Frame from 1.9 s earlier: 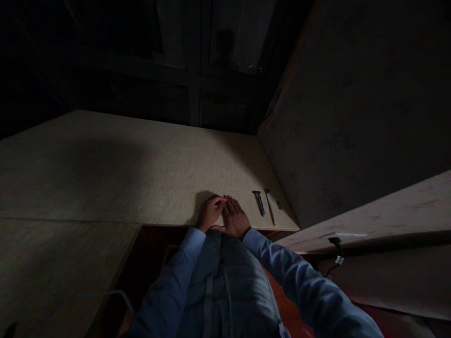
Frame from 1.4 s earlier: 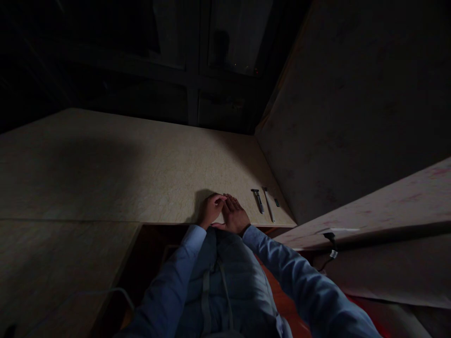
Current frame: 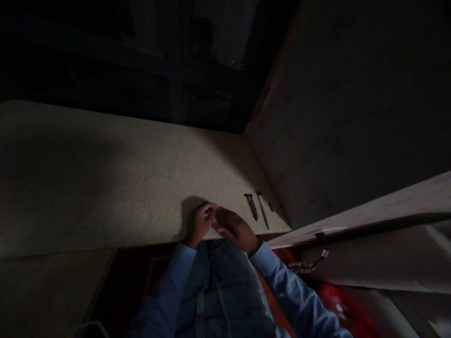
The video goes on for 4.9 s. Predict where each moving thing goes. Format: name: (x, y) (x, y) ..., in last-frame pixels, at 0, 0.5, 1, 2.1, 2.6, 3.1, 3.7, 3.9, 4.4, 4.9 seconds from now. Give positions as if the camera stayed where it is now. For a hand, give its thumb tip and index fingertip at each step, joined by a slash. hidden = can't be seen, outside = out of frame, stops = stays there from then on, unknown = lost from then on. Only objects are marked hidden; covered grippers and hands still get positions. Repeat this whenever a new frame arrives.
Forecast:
metal razor handle: (252, 207) (252, 207) (252, 207) (252, 207) (252, 207) (252, 207) (252, 207) (249, 207) (239, 202) (208, 203)
black razor cartridge: (248, 194) (248, 194) (248, 194) (248, 194) (248, 194) (248, 194) (248, 194) (248, 195) (237, 194) (210, 193)
white toothbrush with dark bristles: (263, 210) (263, 210) (263, 210) (263, 210) (263, 210) (263, 210) (258, 211) (253, 213) (240, 216) (227, 215)
clear plastic razor blade case with teal strip: (271, 207) hidden hidden hidden hidden hidden hidden hidden hidden (231, 201)
left hand: (213, 209)/(219, 208) (213, 210)/(218, 209) (213, 210)/(218, 210) (213, 208)/(218, 208) (213, 209)/(217, 208) (213, 208)/(218, 208) (213, 209)/(218, 208) (213, 210)/(219, 210) (241, 205)/(238, 199) (209, 207)/(211, 200)
right hand: (218, 231)/(216, 213) (272, 208)/(269, 206) (272, 206)/(269, 206) (263, 192)/(263, 190) (264, 194)/(263, 197) (264, 194)/(263, 198) (263, 199)/(259, 203) (259, 202)/(255, 205) (245, 204)/(241, 206) (232, 205)/(228, 207)

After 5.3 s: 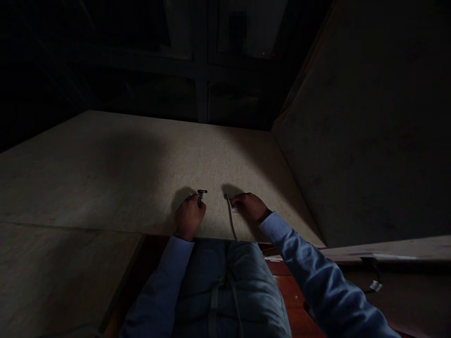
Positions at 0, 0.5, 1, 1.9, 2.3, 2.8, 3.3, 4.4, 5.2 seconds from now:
white toothbrush with dark bristles: (230, 216) (230, 213) (223, 210) stops
left hand: (201, 203)/(202, 200) (231, 216)/(226, 207) (223, 216)/(226, 207) stops
right hand: (236, 204)/(231, 208) (240, 209)/(234, 208) (239, 210)/(232, 208) (240, 214)/(235, 207) (239, 215)/(232, 210) (239, 215)/(232, 211) (239, 215)/(231, 211) (239, 216)/(231, 209) (238, 213)/(234, 201)

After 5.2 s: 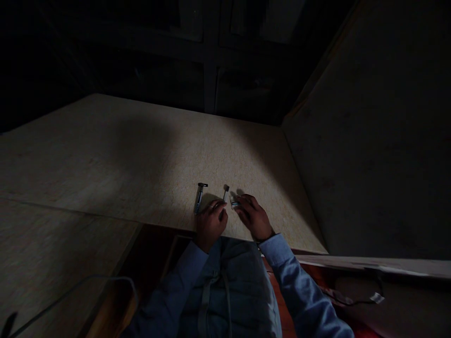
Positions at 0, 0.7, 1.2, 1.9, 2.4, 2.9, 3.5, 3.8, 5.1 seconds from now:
metal razor handle: (199, 198) (199, 198) (199, 198) (199, 198) (199, 198) (199, 198) (199, 198) (199, 198) (214, 206)
black razor cartridge: (203, 184) (203, 184) (203, 184) (203, 184) (203, 184) (203, 184) (203, 184) (203, 184) (221, 192)
white toothbrush with dark bristles: (223, 204) (223, 203) (221, 202) (216, 205) (224, 202) (227, 198) (238, 206) (244, 209) (246, 204)
left hand: (223, 210)/(228, 204) (224, 210)/(229, 206) (221, 210)/(226, 202) (215, 213)/(218, 202) (225, 198)/(229, 204) (229, 200)/(228, 204) (241, 206)/(241, 209) (214, 198)/(213, 193) (218, 200)/(218, 200)
right hand: (238, 210)/(235, 197) (237, 209)/(235, 198) (237, 207)/(237, 197) (241, 205)/(238, 200) (242, 205)/(238, 200) (243, 204)/(239, 200) (236, 218)/(230, 215) (243, 215)/(240, 214) (249, 212)/(246, 211)

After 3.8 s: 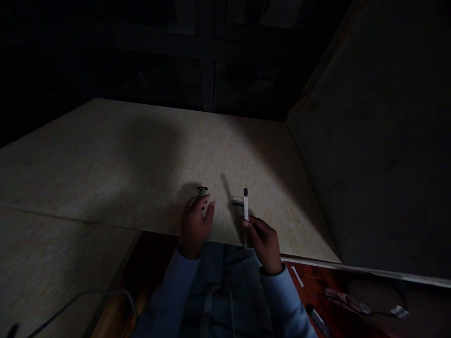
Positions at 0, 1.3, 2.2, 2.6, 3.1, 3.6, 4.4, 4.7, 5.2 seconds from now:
metal razor handle: (201, 195) (213, 213) (226, 255) (229, 251) (228, 238) (228, 224) (226, 215) (223, 212) (226, 232)
black razor cartridge: (202, 188) (221, 197) (244, 235) (243, 242) (249, 237) (255, 228) (265, 223) (271, 220) (281, 218)
left hand: (214, 203)/(213, 198) (218, 206)/(218, 205) (236, 243)/(233, 250) (230, 247)/(227, 259) (230, 242)/(231, 240) (228, 228)/(229, 224) (227, 215)/(229, 219) (225, 212)/(227, 212) (234, 218)/(234, 218)
right hand: (245, 222)/(242, 219) (252, 217)/(249, 215) (248, 254)/(239, 222) (247, 266)/(237, 228) (250, 255)/(244, 220) (253, 242)/(253, 215) (260, 234)/(263, 213) (269, 232)/(269, 210) (277, 229)/(279, 210)

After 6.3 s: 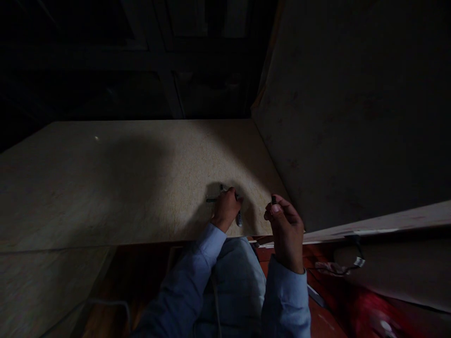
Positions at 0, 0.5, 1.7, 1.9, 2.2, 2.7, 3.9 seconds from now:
metal razor handle: (239, 212) (231, 203) stops
black razor cartridge: (273, 199) (261, 201) (223, 212) (207, 214) (196, 212) (197, 212) (198, 228)
white toothbrush with dark bristles: (222, 188) (222, 206) (174, 226) (170, 229) (168, 226) (167, 240) (160, 240)
left hand: (241, 199)/(238, 196) (227, 207)/(221, 209) (180, 224)/(190, 224) (172, 234)/(185, 224) (172, 232)/(187, 231) (169, 248)/(183, 234) (169, 245)/(177, 233)
right hand: (273, 205)/(273, 198) (261, 208)/(260, 199) (223, 224)/(223, 204) (206, 226)/(207, 203) (192, 224)/(196, 202) (193, 227)/(200, 204) (198, 247)/(200, 214)

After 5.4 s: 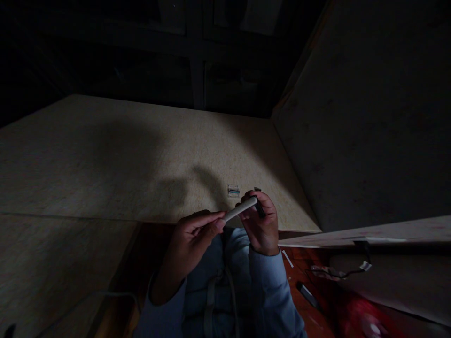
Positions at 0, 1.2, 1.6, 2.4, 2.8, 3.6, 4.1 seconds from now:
black razor cartridge: (258, 207) (256, 202) (253, 203) (246, 198) (246, 195) (245, 202) (238, 205)
white toothbrush with dark bristles: (230, 214) (234, 211) (230, 216) (225, 207) (229, 214) (223, 201) (221, 203)
left hand: (225, 221)/(228, 215) (228, 217)/(232, 212) (224, 220)/(229, 217) (221, 213)/(227, 209) (223, 220)/(227, 215) (221, 208)/(222, 203) (232, 208)/(229, 220)
right hand: (252, 212)/(250, 196) (258, 213)/(251, 192) (251, 212)/(248, 192) (250, 206)/(243, 189) (249, 206)/(244, 189) (245, 214)/(243, 194) (228, 213)/(236, 195)

